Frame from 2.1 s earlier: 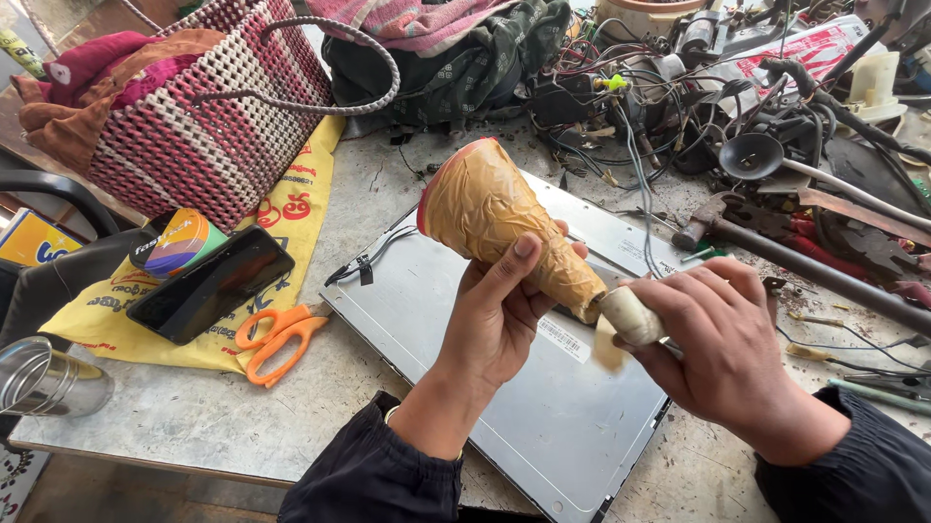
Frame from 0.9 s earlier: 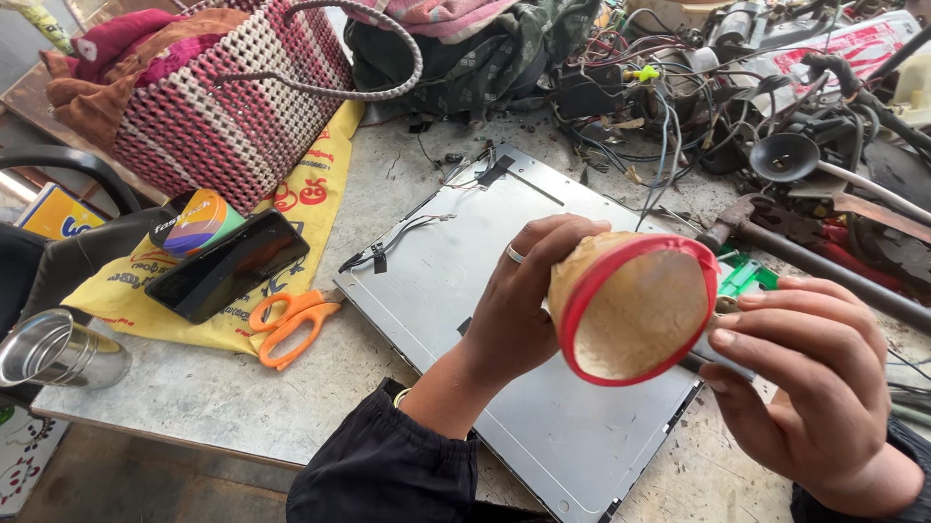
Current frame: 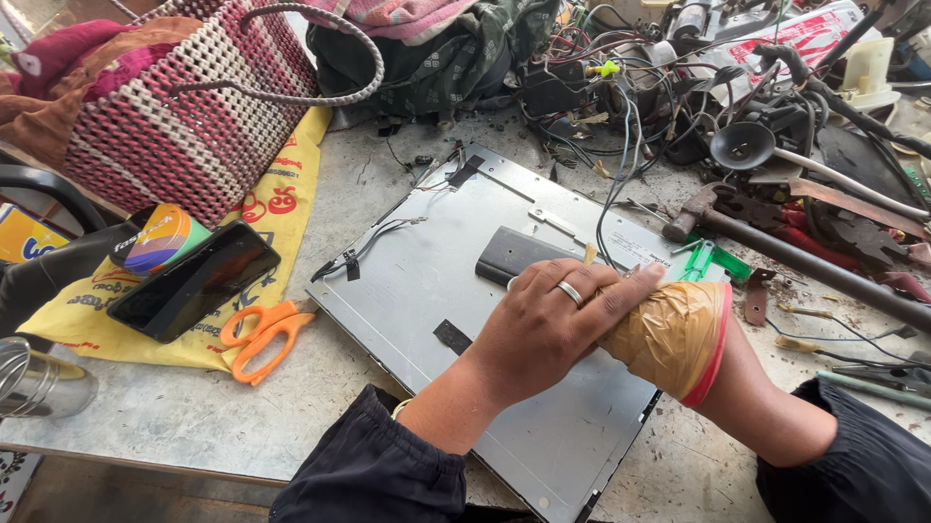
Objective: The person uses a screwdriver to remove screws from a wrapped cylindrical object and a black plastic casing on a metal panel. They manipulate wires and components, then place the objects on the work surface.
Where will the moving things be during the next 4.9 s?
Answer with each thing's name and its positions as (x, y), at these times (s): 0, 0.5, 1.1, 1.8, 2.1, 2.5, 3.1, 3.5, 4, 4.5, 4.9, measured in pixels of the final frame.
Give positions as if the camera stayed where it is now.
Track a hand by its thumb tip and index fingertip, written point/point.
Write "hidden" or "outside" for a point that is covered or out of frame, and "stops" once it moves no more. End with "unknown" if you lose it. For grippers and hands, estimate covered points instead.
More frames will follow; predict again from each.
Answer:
tape-wrapped cone lamp with pipe arm: (662, 334) (586, 296) (528, 271) (451, 203) (456, 206) (503, 222) (502, 234) (500, 246) (486, 260) (453, 209) (508, 210)
left hand: (614, 318)/(656, 272) (561, 291)/(569, 234) (537, 282)/(520, 230) (506, 234)/(484, 195) (461, 210)/(454, 192) (498, 230)/(516, 227) (504, 234)/(534, 230) (552, 274)/(532, 226) (540, 274)/(519, 223) (436, 206)/(437, 191) (498, 234)/(547, 245)
right hand: (658, 322)/(622, 309) (681, 312)/(678, 291) (619, 349)/(608, 315) (614, 352)/(603, 325) (619, 346)/(606, 317) (605, 346)/(592, 290) (665, 281)/(659, 222) (668, 269)/(657, 218) (642, 305)/(640, 231) (657, 280)/(665, 234) (667, 285)/(662, 254)

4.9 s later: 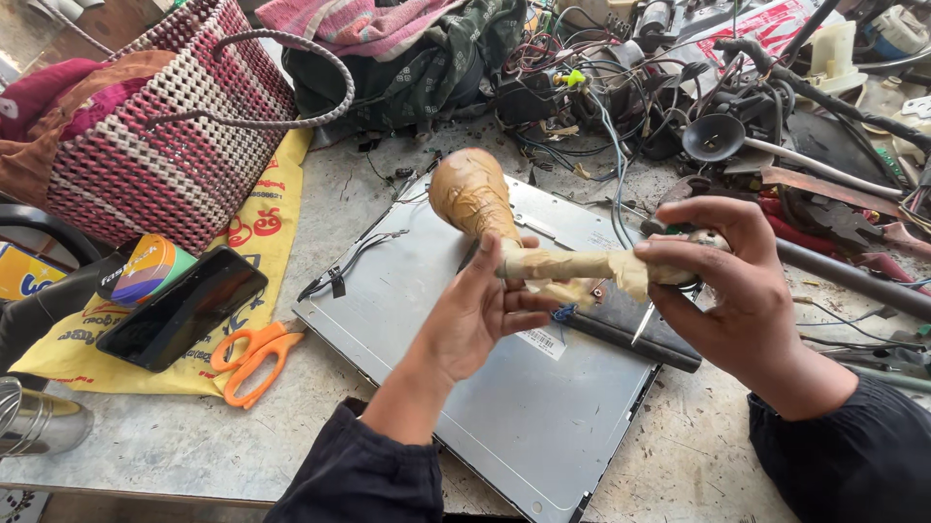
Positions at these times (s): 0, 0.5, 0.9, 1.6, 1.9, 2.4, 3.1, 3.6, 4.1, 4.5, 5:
tape-wrapped cone lamp with pipe arm: (487, 218) (403, 236) (402, 292) (388, 293) (388, 292) (352, 294) (331, 245) stops
green-handled screwdriver: (647, 314) (647, 314) (647, 314) (647, 314) (647, 314) (647, 314) (662, 285) (695, 246) (721, 249) (703, 282) (688, 274)
left hand: (482, 242)/(534, 249) (512, 270)/(488, 198) (512, 256)/(507, 219) (500, 254)/(494, 213) (491, 248)/(495, 216) (435, 220)/(435, 200) (431, 218)/(403, 200) (546, 322)/(552, 266) (562, 352)/(548, 267) (562, 359)/(552, 279) (566, 357)/(559, 274)
right hand: (652, 281)/(644, 250) (673, 264)/(700, 183) (633, 309)/(639, 273) (629, 314)/(642, 250) (623, 317)/(635, 243) (621, 297)/(606, 259) (679, 282)/(658, 254) (711, 263)/(701, 238) (751, 270)/(743, 244) (721, 309)/(713, 283) (715, 280)/(699, 235)

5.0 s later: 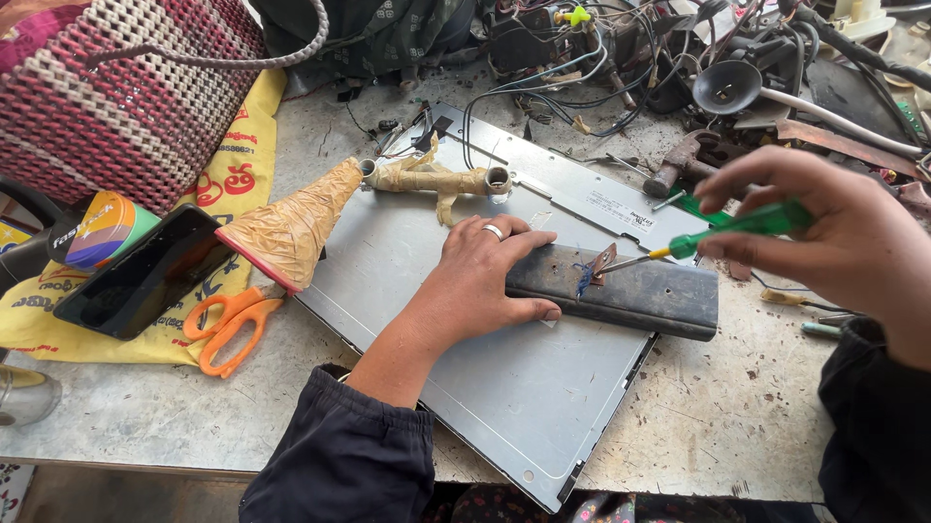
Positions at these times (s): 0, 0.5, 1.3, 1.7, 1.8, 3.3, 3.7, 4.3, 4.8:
green-handled screwdriver: (698, 240) (685, 223) (649, 233) (663, 212) (652, 219) (658, 224) (649, 224) (634, 244) (607, 257)
left hand: (558, 324)/(552, 238) (564, 319)/(557, 237) (571, 319)/(563, 238) (564, 319)/(560, 239) (564, 319)/(561, 239) (576, 314)/(569, 234) (576, 316)/(569, 235) (566, 316)/(561, 238) (559, 317)/(555, 240)
right hand: (716, 245)/(701, 197) (713, 208)/(715, 170) (651, 215)/(685, 200) (669, 164)/(689, 159) (690, 156)/(685, 161) (742, 113)/(716, 122) (718, 125)/(696, 140) (716, 153)/(692, 170) (678, 178)/(657, 205)

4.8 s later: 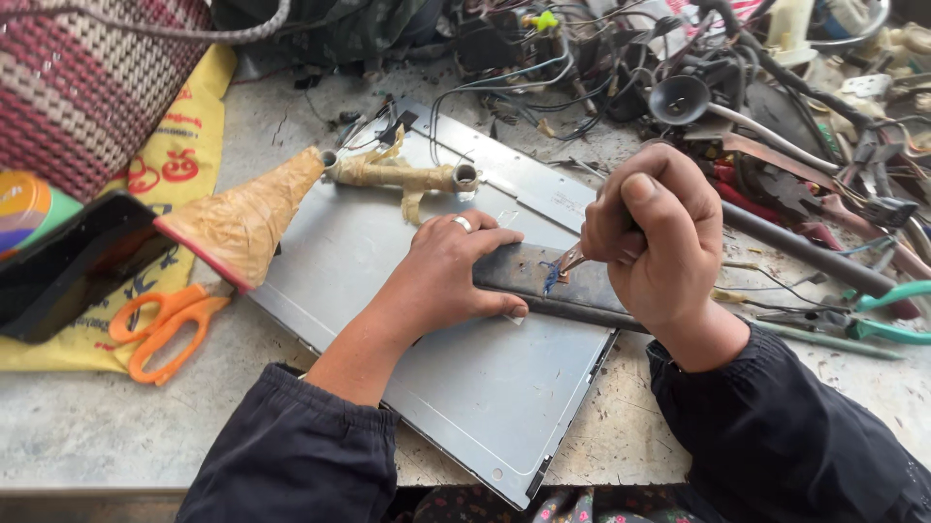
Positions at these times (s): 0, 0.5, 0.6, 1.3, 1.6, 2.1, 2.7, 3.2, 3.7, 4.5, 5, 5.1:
green-handled screwdriver: (579, 254) (610, 219) (599, 227) (515, 212) (542, 195) (588, 200) (576, 221) (589, 212) (594, 217) (590, 219) (664, 211) (655, 212)
left hand: (522, 318)/(518, 241) (532, 259)/(545, 242) (508, 234)/(517, 220) (456, 197)/(468, 174) (314, 145)/(340, 137) (515, 230)/(520, 209) (536, 268)/(541, 222) (532, 252)/(538, 249) (531, 253)/(525, 245) (548, 257)/(544, 251) (552, 292)/(555, 243) (547, 295)/(549, 243)
right hand: (641, 181)/(621, 206) (676, 157)/(677, 124) (654, 154)/(656, 125) (563, 226)/(538, 216) (575, 212)/(555, 189) (632, 187)/(626, 174) (613, 194)/(603, 192) (631, 167)/(628, 178) (620, 169)/(620, 193) (599, 184)/(610, 200) (786, 84)/(720, 137) (779, 96)/(704, 152)

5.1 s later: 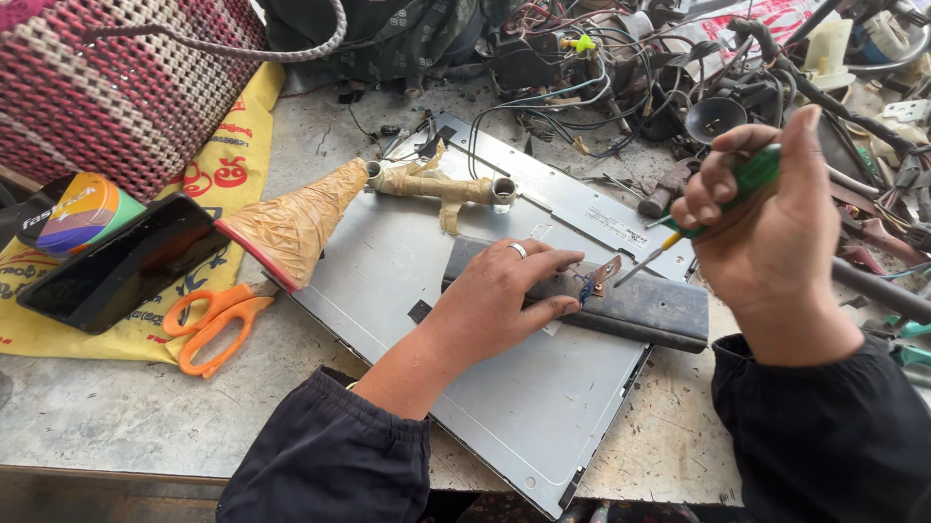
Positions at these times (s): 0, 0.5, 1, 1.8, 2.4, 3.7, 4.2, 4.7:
green-handled screwdriver: (687, 230) (666, 234) (667, 239) (640, 260) (654, 252) (617, 249) (624, 249) (636, 249)
left hand: (575, 308)/(579, 256) (576, 314)/(580, 259) (575, 313)/(581, 259) (568, 322)/(578, 262) (574, 323)/(582, 263) (626, 266)/(643, 251) (626, 267)/(644, 257) (622, 257)/(637, 242)
right hand: (818, 119)/(739, 172) (783, 131)/(713, 184) (750, 138)/(717, 154) (714, 166)/(686, 203) (736, 113)/(721, 97) (694, 121)/(654, 173) (711, 126)/(666, 180) (714, 121)/(669, 165)

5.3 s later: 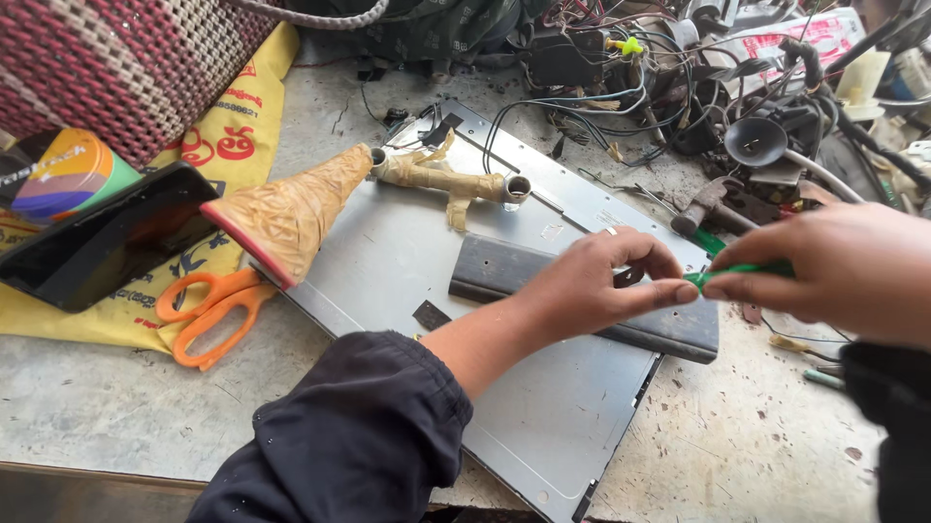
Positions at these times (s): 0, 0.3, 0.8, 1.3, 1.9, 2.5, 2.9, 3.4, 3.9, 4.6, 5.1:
green-handled screwdriver: (706, 278) (704, 292) (680, 263) (690, 264) (668, 263) (662, 247) (695, 248) (661, 257) (660, 244) (653, 248) (647, 251)
left hand: (689, 304)/(670, 289) (669, 268)/(621, 268) (672, 264)/(629, 270) (675, 257)/(633, 272) (667, 235)/(639, 263) (653, 256)/(668, 249) (663, 273)/(669, 273) (666, 291)/(663, 262) (651, 249)/(661, 250) (650, 277)/(641, 269) (646, 276)/(643, 251)
right hand: (711, 305)/(728, 289) (711, 317)/(750, 321) (679, 270)/(712, 280) (697, 271)/(712, 280) (674, 262)/(736, 279) (663, 280)/(703, 257) (702, 117)/(692, 124) (754, 121)/(707, 163) (726, 109)/(688, 167) (749, 174)/(715, 230) (758, 124)/(693, 177)

